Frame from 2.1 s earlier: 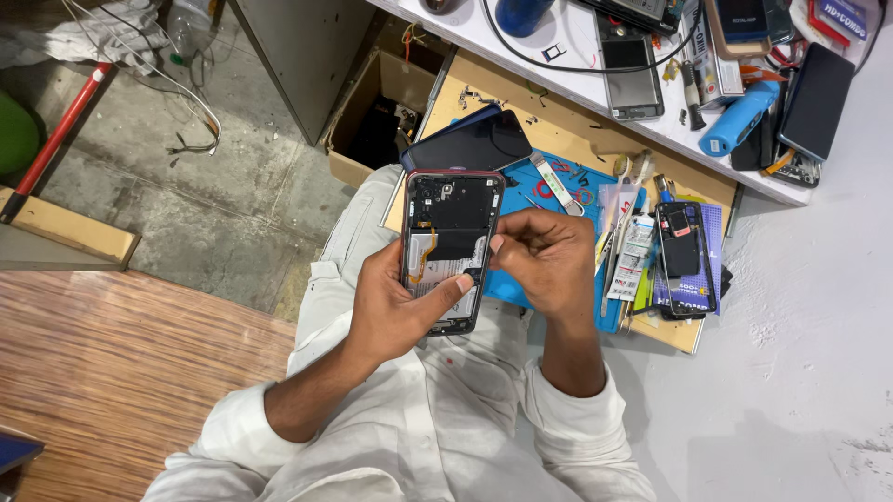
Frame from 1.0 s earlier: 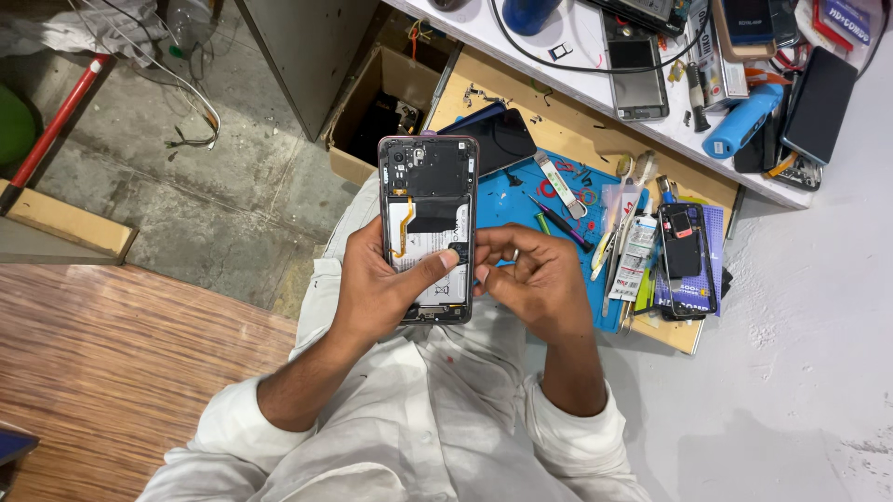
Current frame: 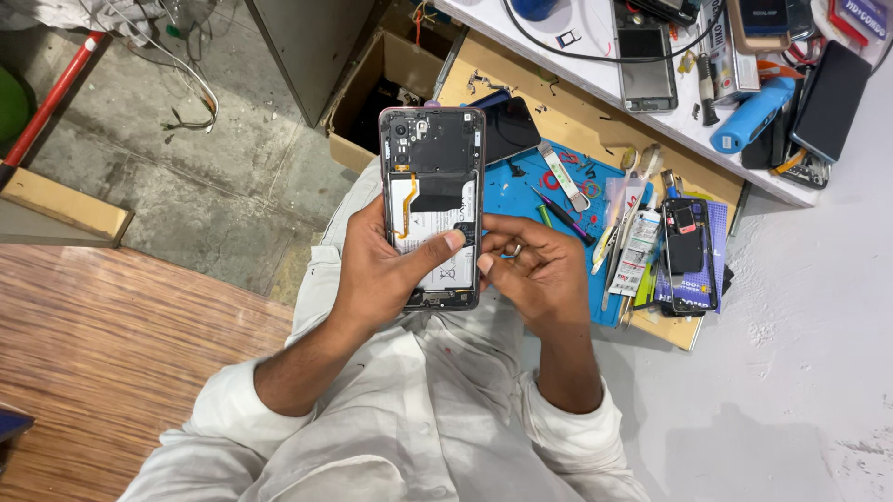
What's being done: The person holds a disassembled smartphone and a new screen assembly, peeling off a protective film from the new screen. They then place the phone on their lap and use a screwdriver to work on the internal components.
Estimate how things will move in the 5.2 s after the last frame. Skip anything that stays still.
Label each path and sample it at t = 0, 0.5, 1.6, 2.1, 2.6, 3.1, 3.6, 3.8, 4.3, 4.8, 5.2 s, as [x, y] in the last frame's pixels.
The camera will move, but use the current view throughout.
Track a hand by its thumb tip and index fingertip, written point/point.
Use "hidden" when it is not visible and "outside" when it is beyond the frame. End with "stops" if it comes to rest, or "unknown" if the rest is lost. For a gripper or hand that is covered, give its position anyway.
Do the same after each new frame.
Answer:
red-framed smartphone with open back and film-covered screen: [431, 208] [429, 198] [443, 210] [478, 223] [505, 225] [506, 227] [502, 232] [510, 223] [512, 220] [503, 231] [500, 237]
left hand: [455, 238]/[448, 202] [456, 227]/[444, 192] [467, 242]/[459, 206] [484, 244]/[486, 211] [453, 223]/[471, 203] [458, 226]/[472, 208] [472, 245]/[482, 222] [465, 239]/[476, 219] [463, 237]/[470, 228] [454, 208]/[465, 181] [451, 212]/[454, 194]
right hand: [486, 262]/[482, 223] [486, 281]/[483, 247] [497, 257]/[499, 244] [501, 239]/[496, 234] [530, 236]/[523, 234] [529, 239]/[522, 226] [524, 227]/[495, 215] [534, 227]/[514, 213] [531, 234]/[526, 217] [523, 243]/[520, 233] [520, 246]/[516, 238]

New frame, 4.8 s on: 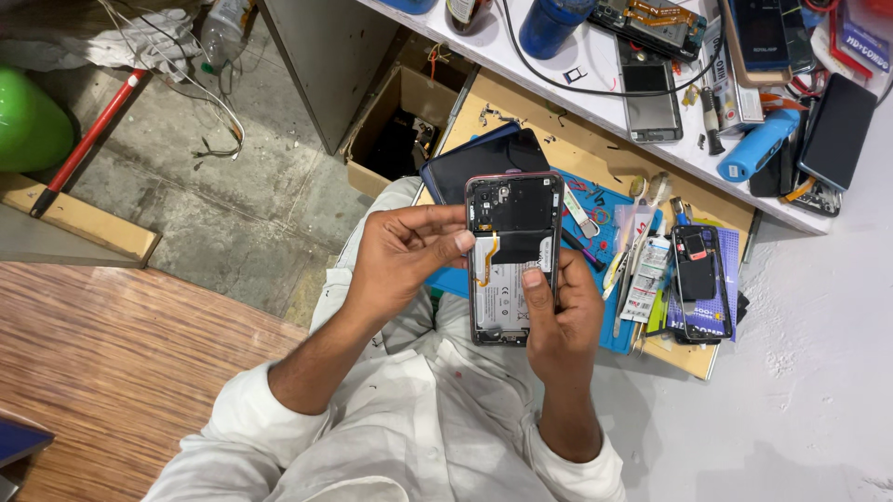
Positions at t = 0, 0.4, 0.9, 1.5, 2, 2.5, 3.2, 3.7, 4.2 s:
red-framed smartphone with open back and film-covered screen: [512, 258] [509, 264] [510, 273] [496, 283] [517, 246] [484, 237] [466, 257] [468, 265] [467, 268]
left hand: [466, 236]/[476, 211] [462, 240]/[466, 222] [452, 218]/[466, 232] [463, 199]/[476, 195] [429, 191]/[471, 155] [498, 271]/[501, 198] [475, 261]/[477, 210] [483, 266]/[478, 227] [485, 262]/[484, 230]
right hand: [531, 270]/[529, 261] [529, 273]/[525, 265] [532, 285]/[527, 271] [521, 290]/[515, 278] [540, 254]/[530, 239] [508, 233]/[490, 250] [535, 289]/[498, 290] [500, 300]/[537, 272] [510, 294]/[536, 257]

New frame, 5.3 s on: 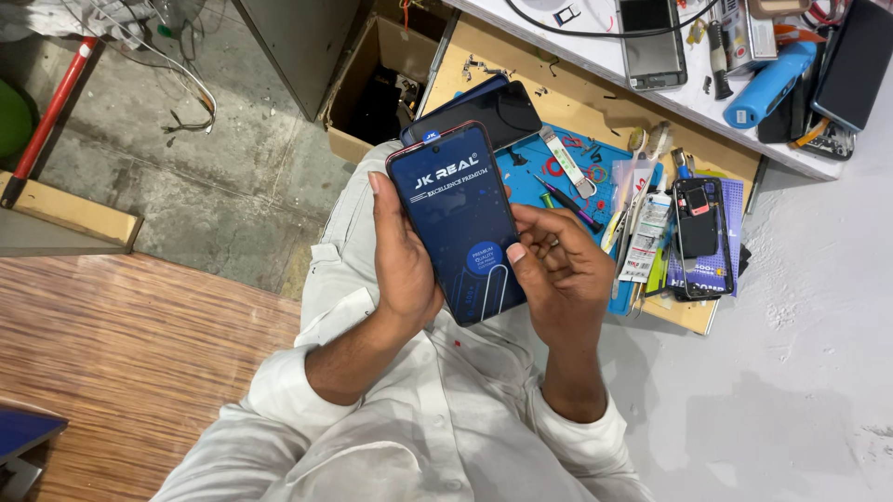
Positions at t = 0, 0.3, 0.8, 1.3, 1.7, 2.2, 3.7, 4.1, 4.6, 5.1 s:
red-framed smartphone with open back and film-covered screen: [458, 222] [469, 229] [469, 231] [465, 224] [458, 224] [458, 221] [483, 254] [478, 245] [470, 237] [466, 236]
left hand: [372, 176]/[464, 159] [384, 183]/[475, 166] [385, 182]/[473, 164] [377, 171]/[449, 147] [425, 171]/[475, 170] [419, 172]/[474, 173] [431, 181]/[489, 185] [447, 193]/[482, 196] [435, 184]/[478, 185] [429, 184]/[476, 184]
right hand: [511, 246]/[518, 209] [500, 248]/[528, 212] [481, 248]/[528, 204] [481, 275]/[521, 202] [510, 268]/[525, 223] [462, 296]/[527, 209] [493, 214]/[494, 202] [485, 251]/[561, 166] [488, 284]/[560, 189] [532, 268]/[584, 199]

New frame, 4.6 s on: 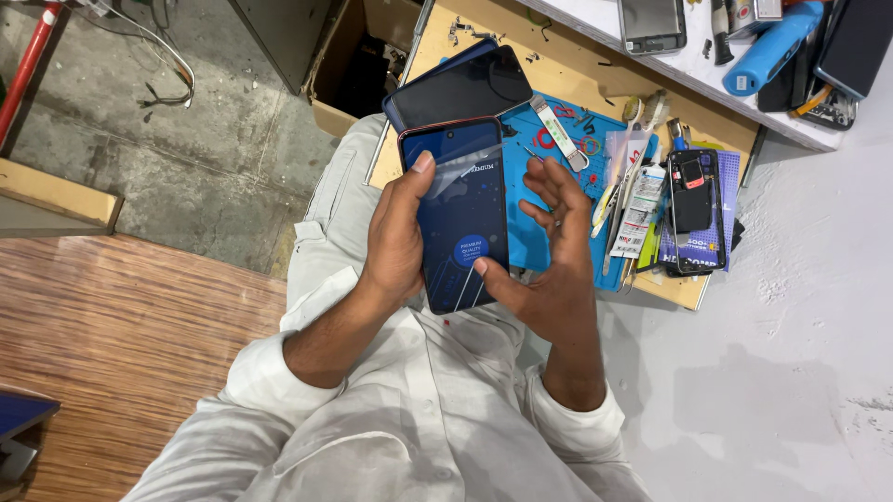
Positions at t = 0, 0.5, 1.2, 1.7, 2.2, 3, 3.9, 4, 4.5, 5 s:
left hand: [421, 158]/[467, 159] [413, 158]/[464, 158] [415, 159]/[466, 160] [416, 157]/[468, 160] [417, 163]/[471, 169] [407, 154]/[462, 151] [402, 157]/[463, 161] [403, 156]/[463, 160] [403, 157]/[463, 164] [416, 162]/[472, 168]
right hand: [478, 263]/[553, 163] [524, 246]/[579, 174] [516, 250]/[557, 185] [514, 252]/[554, 187] [516, 252]/[555, 187] [492, 273]/[529, 196] [459, 286]/[522, 193] [456, 287]/[515, 196] [456, 291]/[496, 203] [491, 256]/[500, 220]

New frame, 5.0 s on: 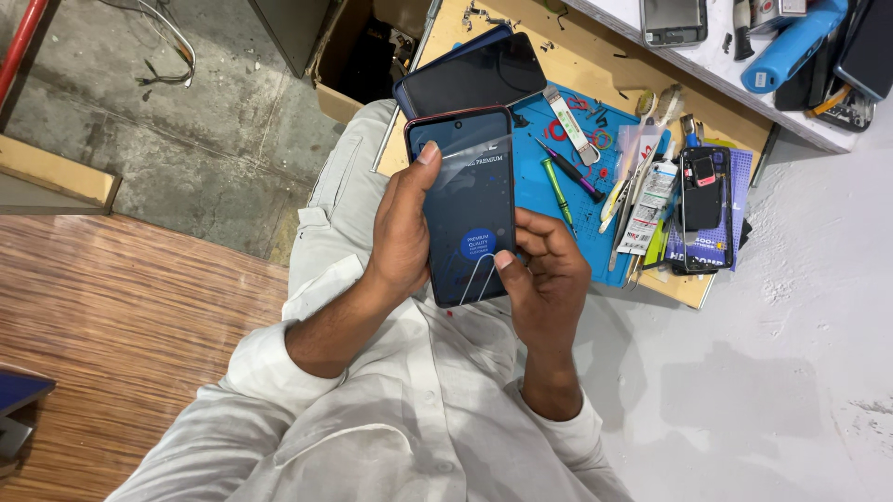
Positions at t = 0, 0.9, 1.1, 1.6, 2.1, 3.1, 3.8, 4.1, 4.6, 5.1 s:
red-framed smartphone with open back and film-covered screen: [466, 208] [472, 213] [475, 215] [471, 221] [455, 206] [455, 205] [466, 212] [466, 213] [461, 229] [455, 243]
left hand: [428, 150]/[484, 159] [428, 163]/[482, 173] [428, 166]/[465, 178] [428, 160]/[486, 159] [406, 139]/[474, 148] [402, 146]/[460, 144] [423, 158]/[476, 175] [425, 170]/[457, 177] [405, 171]/[482, 177] [467, 232]/[476, 200]
right hand: [499, 250]/[510, 213] [474, 254]/[508, 223] [461, 256]/[511, 220] [515, 236]/[514, 229] [507, 270]/[507, 216] [463, 299]/[501, 213] [487, 275]/[508, 222] [489, 274]/[509, 223] [521, 253]/[516, 235] [501, 253]/[496, 254]

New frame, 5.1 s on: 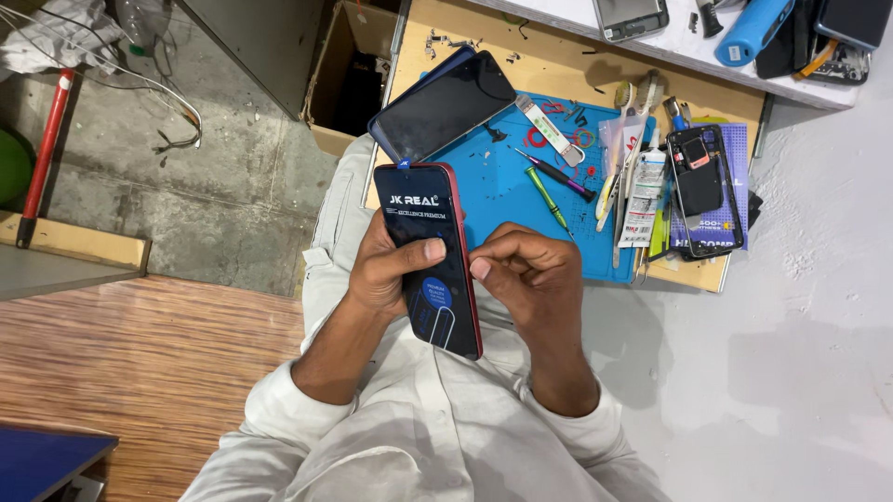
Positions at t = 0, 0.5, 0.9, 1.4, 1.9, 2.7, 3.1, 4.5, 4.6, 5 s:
red-framed smartphone with open back and film-covered screen: [430, 258] [430, 262] [431, 260] [425, 241] [419, 243] [436, 257] stops
left hand: [439, 246]/[446, 212] [442, 254]/[447, 217] [446, 249]/[449, 217] [440, 229]/[442, 213] [440, 229]/[440, 208] [445, 264]/[433, 226] [446, 264]/[432, 228] [454, 248]/[445, 226] [457, 242]/[446, 220] [448, 250]/[440, 223]
right hand: [476, 262]/[472, 264] [473, 267]/[477, 273] [477, 263]/[479, 271] [473, 264]/[471, 242] [471, 253]/[469, 235] [487, 282]/[503, 239] [489, 269]/[537, 234] [496, 260]/[545, 225] [494, 257]/[544, 220] [495, 266]/[549, 230]

